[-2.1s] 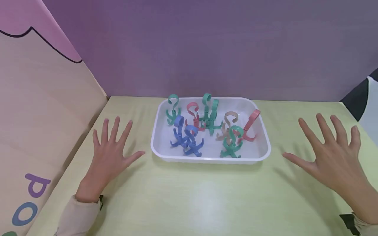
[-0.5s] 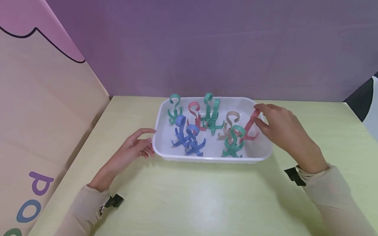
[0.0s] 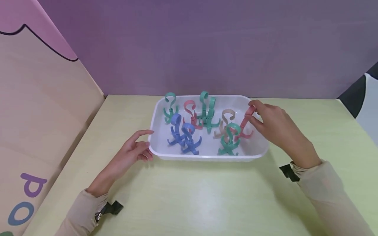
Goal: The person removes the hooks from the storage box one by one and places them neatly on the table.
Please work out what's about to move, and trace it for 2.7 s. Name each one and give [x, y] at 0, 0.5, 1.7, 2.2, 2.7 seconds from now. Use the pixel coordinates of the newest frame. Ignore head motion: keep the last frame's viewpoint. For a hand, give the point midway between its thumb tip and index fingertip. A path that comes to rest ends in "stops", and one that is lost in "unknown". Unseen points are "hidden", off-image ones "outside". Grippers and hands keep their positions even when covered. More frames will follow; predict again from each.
pink plastic hook: [244, 123] [246, 121] [255, 106] [263, 99] [271, 99]
right hand: [254, 114] [255, 112] [267, 95] [274, 85] [283, 82]

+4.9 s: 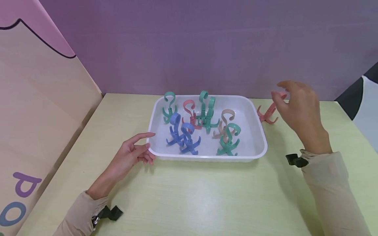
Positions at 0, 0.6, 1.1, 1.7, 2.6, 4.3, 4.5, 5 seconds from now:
green plastic hook: [229, 140] [229, 140] [229, 140] [229, 140] [230, 140] [245, 127] [250, 124] [277, 119]
right hand: [280, 90] [256, 104] [239, 121] [234, 130] [238, 131] [260, 122] [267, 120] [293, 105]

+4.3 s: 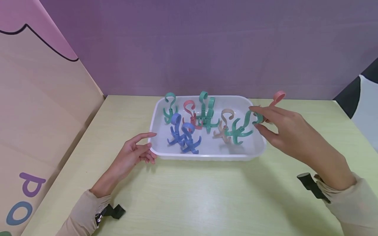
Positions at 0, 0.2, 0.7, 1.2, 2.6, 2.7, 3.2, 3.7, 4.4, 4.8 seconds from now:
green plastic hook: [244, 127] [249, 123] [276, 118] [297, 116] [300, 109] [300, 110] [295, 111] stops
right hand: [258, 121] [265, 119] [290, 104] [309, 101] [310, 97] [310, 97] [307, 99] [312, 94] [292, 97] [271, 101]

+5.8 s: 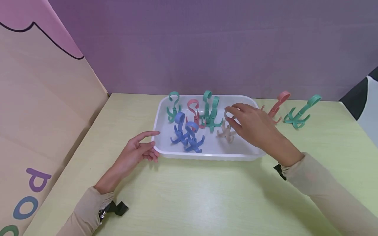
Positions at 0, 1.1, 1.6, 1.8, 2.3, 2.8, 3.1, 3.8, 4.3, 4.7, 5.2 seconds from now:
beige plastic hook: [229, 126] [228, 126] [228, 126] [229, 126] [230, 127] [231, 128] [239, 126] [262, 117] [284, 114] [300, 115] [320, 118]
left hand: [165, 137] [165, 137] [166, 134] [166, 131] stops
right hand: [233, 116] [236, 117] [237, 116] [239, 117] [240, 119] [245, 118] [252, 116] [273, 107] [301, 101] [315, 100] [334, 103]

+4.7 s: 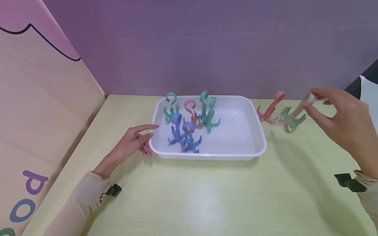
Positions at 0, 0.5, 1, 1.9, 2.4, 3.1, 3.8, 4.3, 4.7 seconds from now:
beige plastic hook: [295, 114] [314, 117] [325, 113] [321, 119] stops
right hand: [309, 100] [328, 103] [341, 97] [339, 103] [337, 99] [301, 102] [266, 110] [244, 114] [225, 121]

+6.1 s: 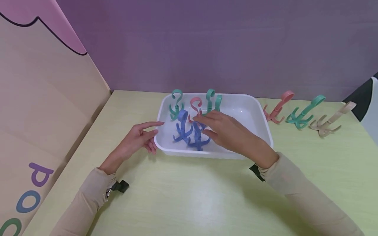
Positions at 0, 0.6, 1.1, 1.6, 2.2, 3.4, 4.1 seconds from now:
blue plastic hook: [198, 135] [203, 135] [211, 134] [221, 132] [235, 128] [284, 116] [288, 122]
right hand: [206, 128] [214, 129] [221, 128] [231, 125] [245, 123] [300, 104] [301, 112]

